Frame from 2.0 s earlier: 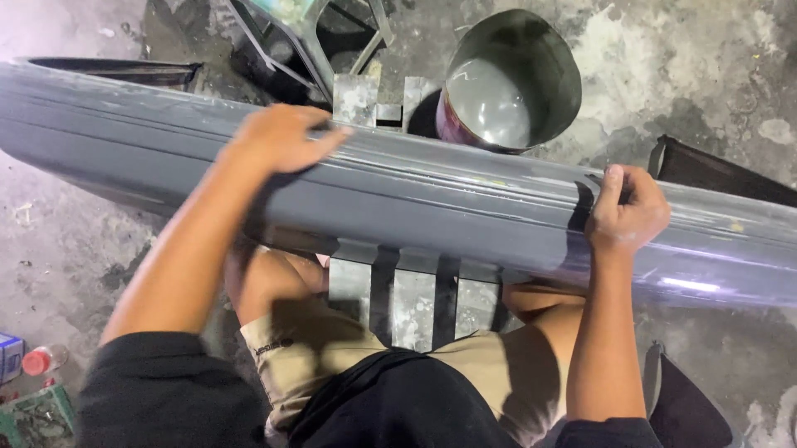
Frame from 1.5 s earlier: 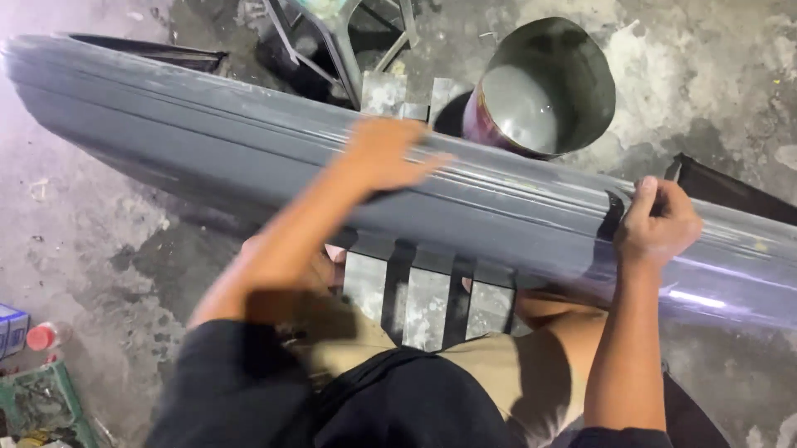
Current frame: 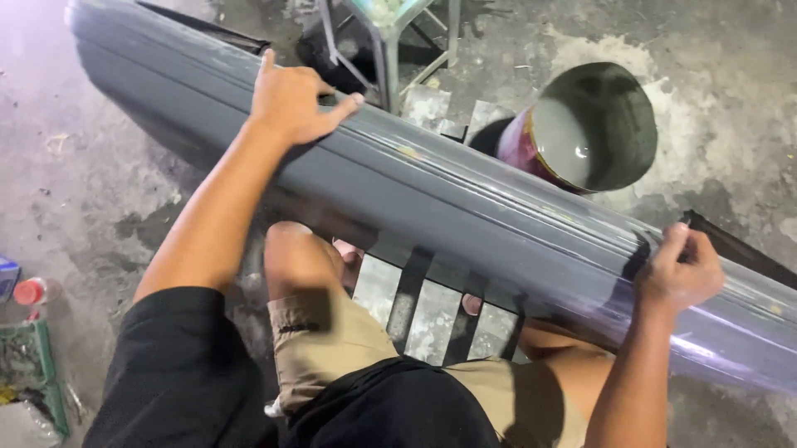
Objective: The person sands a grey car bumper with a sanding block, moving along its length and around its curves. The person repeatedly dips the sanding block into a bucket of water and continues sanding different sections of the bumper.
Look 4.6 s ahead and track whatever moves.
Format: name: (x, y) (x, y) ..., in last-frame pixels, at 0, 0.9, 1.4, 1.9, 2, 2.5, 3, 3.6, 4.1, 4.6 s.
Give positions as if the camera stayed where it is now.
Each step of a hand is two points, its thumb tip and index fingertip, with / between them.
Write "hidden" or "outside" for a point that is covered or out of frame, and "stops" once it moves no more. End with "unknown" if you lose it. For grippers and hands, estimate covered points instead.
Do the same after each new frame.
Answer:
small dark sanding block: (323, 98) (447, 168) (392, 136) (337, 108) (327, 102) (321, 103) (316, 104) (306, 102) (297, 101) (320, 105)
left hand: (371, 102)/(335, 107) (500, 182)/(467, 174) (448, 145)/(400, 158) (415, 131)/(389, 118) (370, 116)/(348, 98) (314, 114)/(313, 91) (335, 110)/(331, 91) (293, 99)/(292, 78) (318, 118)/(323, 94) (333, 123)/(332, 100)
right hand: (682, 227)/(667, 236) (683, 228)/(667, 254) (663, 221)/(662, 223) (543, 148)/(552, 163) (562, 138)/(563, 157) (313, 80)/(307, 88) (394, 105)/(392, 121) (377, 101)/(379, 117) (378, 94)/(386, 114) (382, 98)/(390, 115)

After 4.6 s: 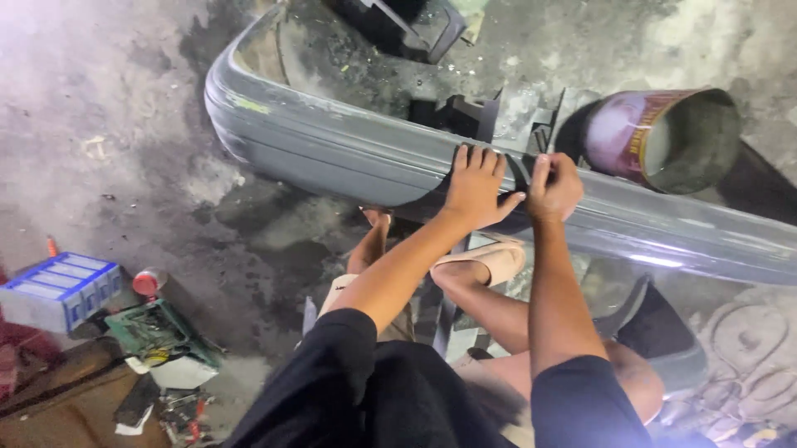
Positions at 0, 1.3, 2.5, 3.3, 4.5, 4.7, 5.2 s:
small dark sanding block: (491, 168) (343, 130) (314, 120) (334, 132) (355, 136) (343, 126) (364, 153)
left hand: (515, 191)/(496, 158) (374, 137)/(369, 121) (348, 128)/(330, 104) (363, 134)/(350, 115) (382, 152)/(374, 124) (378, 155)/(365, 118) (400, 180)/(389, 129)
right hand: (541, 153)/(541, 160) (426, 143)/(431, 142) (473, 138)/(482, 148) (480, 145)/(489, 153) (499, 154)/(484, 159) (515, 151)/(490, 157) (625, 188)/(611, 189)

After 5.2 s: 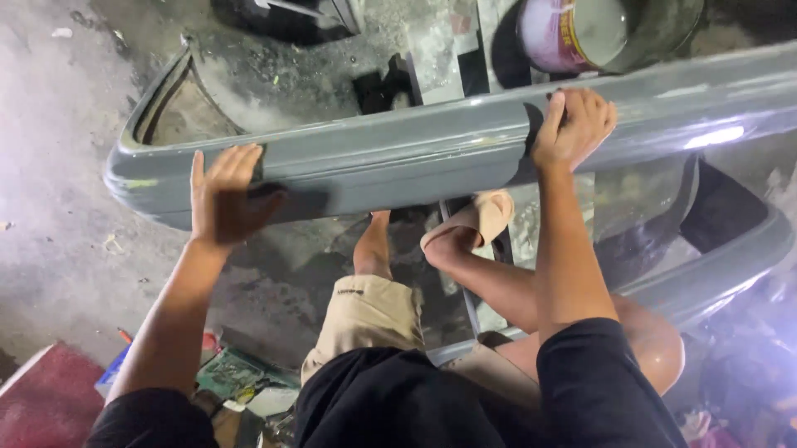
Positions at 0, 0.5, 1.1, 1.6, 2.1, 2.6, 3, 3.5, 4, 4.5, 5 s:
small dark sanding block: (253, 180) (351, 152) (445, 146) (416, 157) (366, 166) (449, 145) (437, 147) (412, 152) (527, 121) hidden hidden
left hand: (303, 191)/(271, 143) (403, 182)/(385, 125) (458, 165)/(478, 129) (438, 186)/(452, 146) (365, 176)/(393, 144) (472, 144)/(490, 130) (456, 154)/(486, 139) (431, 149)/(455, 134) (540, 127)/(563, 102) (443, 141)/(444, 113) (521, 113)/(528, 90)
right hand: (560, 92)/(553, 97) (571, 95)/(556, 95) (573, 105)/(559, 98) (575, 109)/(558, 100) (575, 108)/(559, 100) (576, 106)/(562, 98) (578, 110)/(562, 102) (576, 110)/(561, 102) (583, 109)/(571, 92) (585, 110)/(581, 88) (570, 98)/(575, 81)

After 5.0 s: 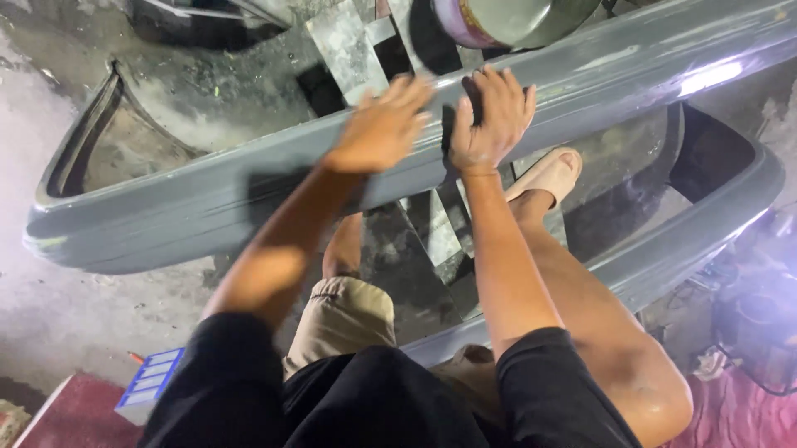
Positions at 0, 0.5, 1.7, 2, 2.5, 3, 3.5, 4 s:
left hand: (425, 118)/(433, 88) (223, 191)/(217, 159) (426, 136)/(441, 109) (380, 157)/(401, 133) (497, 103)/(519, 84) (343, 162)/(374, 139) (307, 169)/(327, 146) (489, 99)/(507, 79)
right hand: (464, 100)/(472, 76) (361, 138)/(426, 98) (543, 87)/(589, 60) (546, 91)/(584, 58) stops

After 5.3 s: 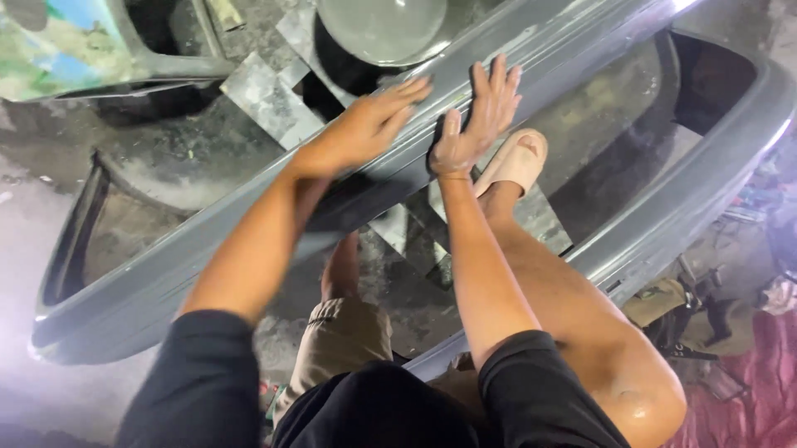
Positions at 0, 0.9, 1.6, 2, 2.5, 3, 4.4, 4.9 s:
small dark sanding block: (398, 107) (440, 104) (494, 56) (480, 54) (590, 3) outside (510, 34) outside
left hand: (410, 115)/(431, 92) (451, 119)/(467, 86) (489, 108)/(508, 40) (456, 142)/(434, 80) (464, 134)/(428, 84) (460, 138)/(425, 81) (465, 127)/(433, 70) (459, 142)/(426, 93)
right hand: (455, 111)/(479, 66) (471, 109)/(482, 66) (488, 109)/(502, 79) (449, 78)/(452, 54) (538, 11)/(526, 23) outside (463, 69)/(470, 70) outside

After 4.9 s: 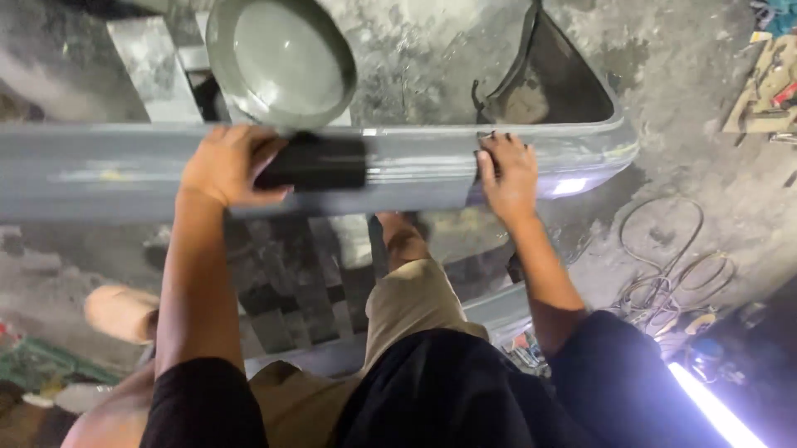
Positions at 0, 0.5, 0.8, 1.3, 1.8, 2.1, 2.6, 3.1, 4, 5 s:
small dark sanding block: (496, 147) (392, 156) hidden hidden hidden (571, 147) (560, 147) (556, 145) hidden (548, 138)
left hand: (283, 197)/(277, 144) (308, 171)/(299, 146) (356, 175)/(344, 144) (353, 176)/(343, 144) (374, 166)/(373, 135) (424, 188)/(414, 136) (423, 185)/(410, 136) (428, 187)/(406, 133) (341, 169)/(342, 125) (363, 183)/(336, 129)
right hand: (472, 156)/(476, 142) (373, 174)/(378, 143) (413, 162)/(427, 141) (470, 149)/(498, 131) (450, 154)/(467, 131) (544, 142)/(557, 132) (539, 135)/(554, 130) (534, 138)/(537, 133) (398, 153)/(401, 142) (530, 130)/(541, 128)

